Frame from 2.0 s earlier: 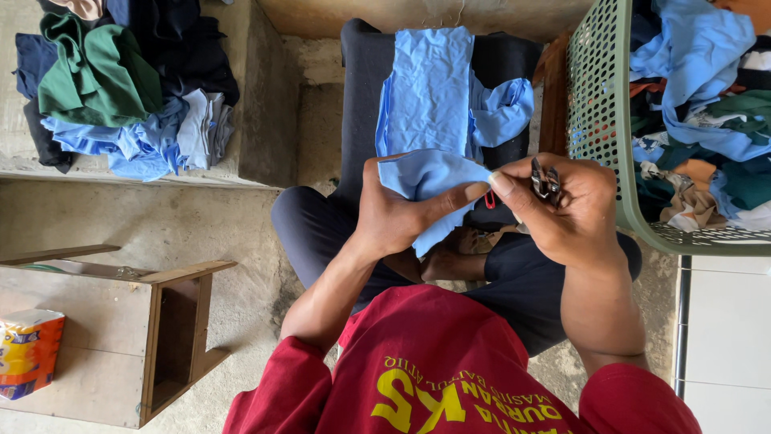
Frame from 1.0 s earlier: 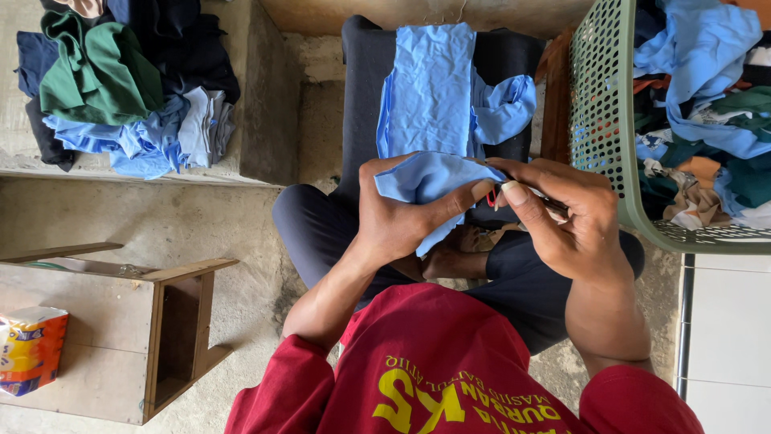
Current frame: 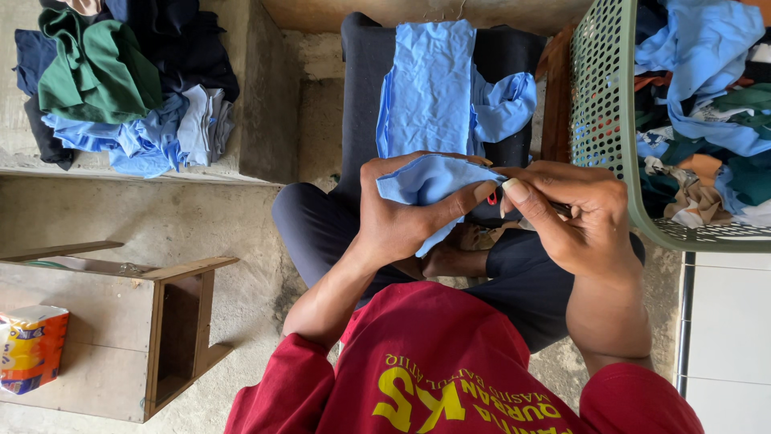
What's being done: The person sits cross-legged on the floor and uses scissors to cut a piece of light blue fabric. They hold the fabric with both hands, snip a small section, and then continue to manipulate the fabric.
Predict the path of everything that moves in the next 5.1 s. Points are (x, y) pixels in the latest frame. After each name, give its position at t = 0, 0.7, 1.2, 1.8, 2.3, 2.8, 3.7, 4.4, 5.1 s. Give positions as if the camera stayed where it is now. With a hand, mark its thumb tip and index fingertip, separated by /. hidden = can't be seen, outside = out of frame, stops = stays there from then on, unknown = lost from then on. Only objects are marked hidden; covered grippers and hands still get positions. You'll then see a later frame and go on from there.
left hand: (488, 189)/(479, 173) (488, 186)/(481, 171) (487, 189)/(480, 172) (486, 185)/(478, 171) (492, 190)/(484, 168) (494, 192)/(486, 168) (491, 194)/(486, 169) (498, 197)/(493, 167) (496, 194)/(494, 164)
right hand: (509, 186)/(503, 198) (510, 187)/(503, 196) (513, 188)/(503, 196) (517, 190)/(505, 181) (512, 184)/(505, 207) (512, 186)/(507, 209) (513, 187)/(512, 219) (511, 188)/(509, 216) (519, 185)/(511, 210)

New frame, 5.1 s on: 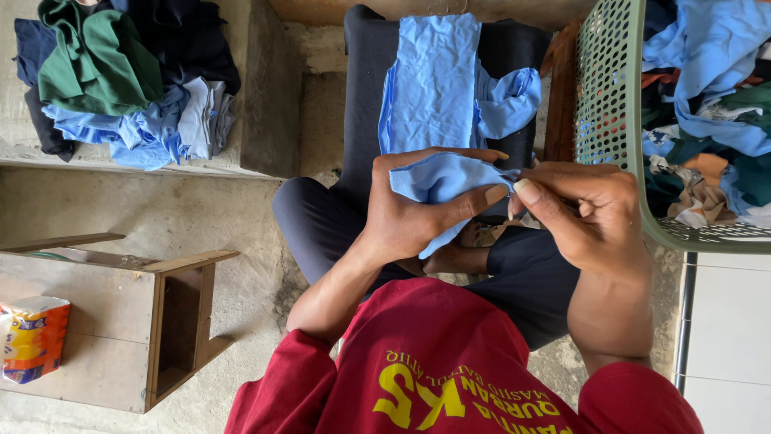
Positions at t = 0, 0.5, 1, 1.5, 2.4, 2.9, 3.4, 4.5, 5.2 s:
right hand: (523, 182)/(514, 208) (513, 183)/(507, 211) (517, 193)/(514, 222) (511, 188)/(514, 221) (520, 184)/(513, 213) (502, 192)/(513, 177) (571, 193)/(529, 168) (528, 192)/(513, 186) (533, 196)/(519, 211)

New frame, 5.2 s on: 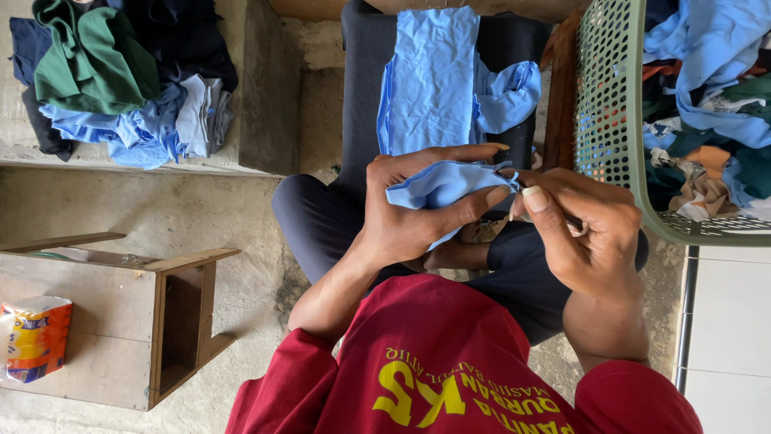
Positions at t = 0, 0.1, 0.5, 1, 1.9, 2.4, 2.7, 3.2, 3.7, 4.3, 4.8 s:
small light blue fabric piece: (445, 186) (445, 186) (446, 186) (445, 186) (450, 190) (454, 191) stops
left hand: (499, 191)/(494, 154) (502, 191)/(497, 151) (505, 193)/(498, 151) (504, 193)/(498, 154) (507, 202)/(505, 157) (505, 202)/(506, 158) (508, 203)/(508, 159) (509, 203)/(510, 159) (514, 210)/(512, 161) (518, 214)/(516, 163) (511, 209)/(513, 154)
right hand: (531, 190)/(517, 206) (528, 189)/(517, 209) (528, 186)/(524, 212) (533, 184)/(528, 214) (525, 191)/(522, 219) (527, 191)/(521, 219) (526, 193)/(524, 221) (528, 190)/(531, 220) (529, 196)/(519, 216) (527, 190)/(523, 220) (539, 212)/(519, 196)

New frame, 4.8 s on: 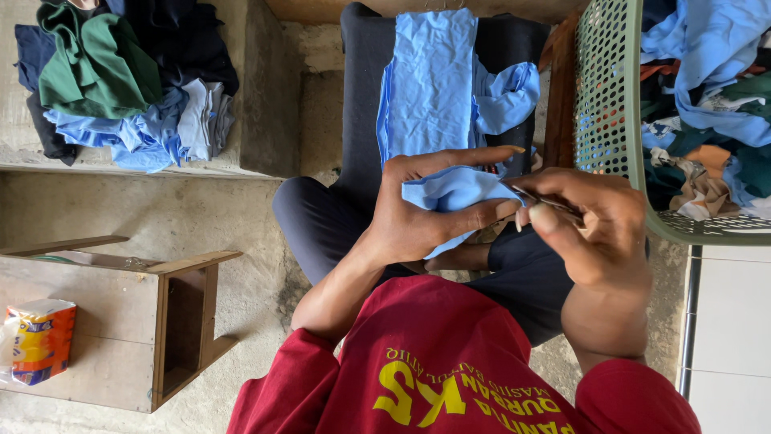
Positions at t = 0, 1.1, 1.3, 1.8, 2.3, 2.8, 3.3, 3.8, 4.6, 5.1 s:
small light blue fabric piece: (455, 190) (471, 195) (469, 195) (471, 199) (469, 196) (469, 196) (465, 193) stops
small metal scissors: (542, 203) (560, 182) (552, 183) (557, 197) (548, 190) hidden hidden hidden hidden hidden
left hand: (507, 208)/(508, 153) (470, 180)/(479, 177) (470, 171)/(465, 186) (467, 175)/(474, 177) (468, 174)/(467, 184) (468, 175)/(470, 182) (468, 170)/(462, 188) (469, 169)/(463, 184) (469, 172)/(468, 177) (465, 175)/(469, 177)
right hand: (536, 211)/(516, 195) (508, 179)/(519, 191) (523, 187)/(522, 170) (534, 192)/(511, 206) (523, 178)/(545, 219) (519, 174)/(543, 217) (517, 167)/(544, 218) (517, 168)/(531, 217) (520, 174)/(526, 219) (518, 181)/(524, 225)

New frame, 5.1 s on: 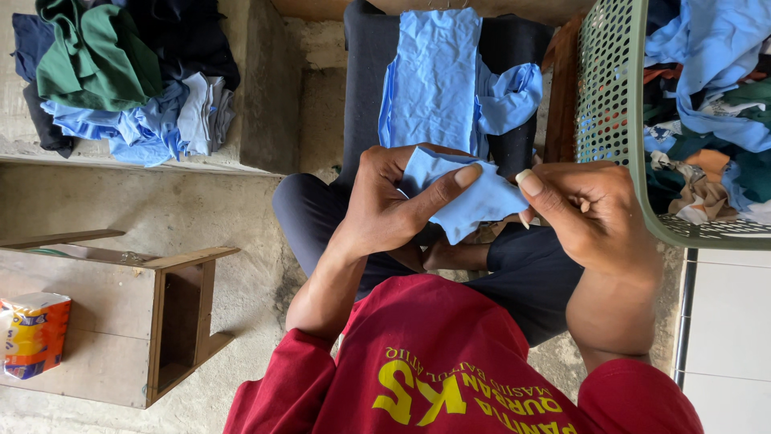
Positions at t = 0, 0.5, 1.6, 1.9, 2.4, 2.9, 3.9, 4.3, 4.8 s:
left hand: (472, 174)/(475, 176) (475, 174)/(482, 169) (476, 175)/(465, 200) (475, 176)/(470, 196) (472, 182)/(476, 186) (459, 179)/(440, 217) (464, 182)/(424, 218) (465, 180)/(437, 214) (464, 181)/(424, 214)
right hand: (524, 181)/(529, 225) (522, 177)/(537, 221) (508, 171)/(551, 217) (509, 168)/(555, 217) (507, 170)/(552, 218) (502, 178)/(541, 222) (505, 182)/(546, 221) (499, 178)/(508, 199) (495, 180)/(499, 196)

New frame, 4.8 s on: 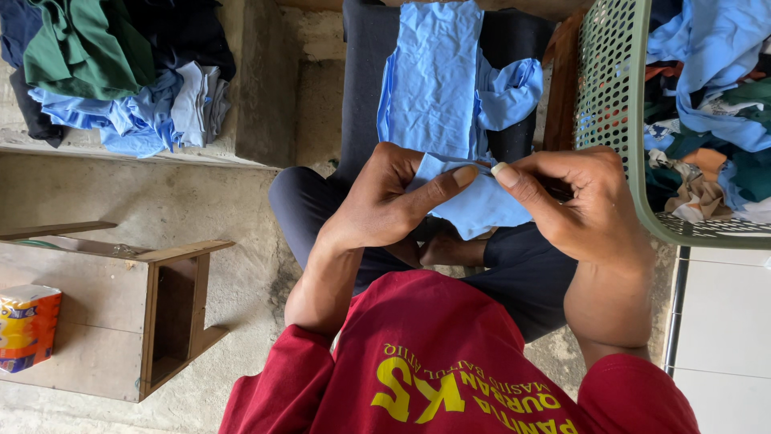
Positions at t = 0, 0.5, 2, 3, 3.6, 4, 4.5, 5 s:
left hand: (470, 175)/(428, 209) (470, 177)/(453, 214) (460, 179)/(447, 199) (463, 176)/(425, 206) (462, 174)/(407, 201) (463, 173)/(423, 203) (461, 173)/(431, 204) (462, 174)/(417, 204)
right hand: (500, 176)/(504, 192) (504, 172)/(507, 190) (510, 178)/(549, 214) stops

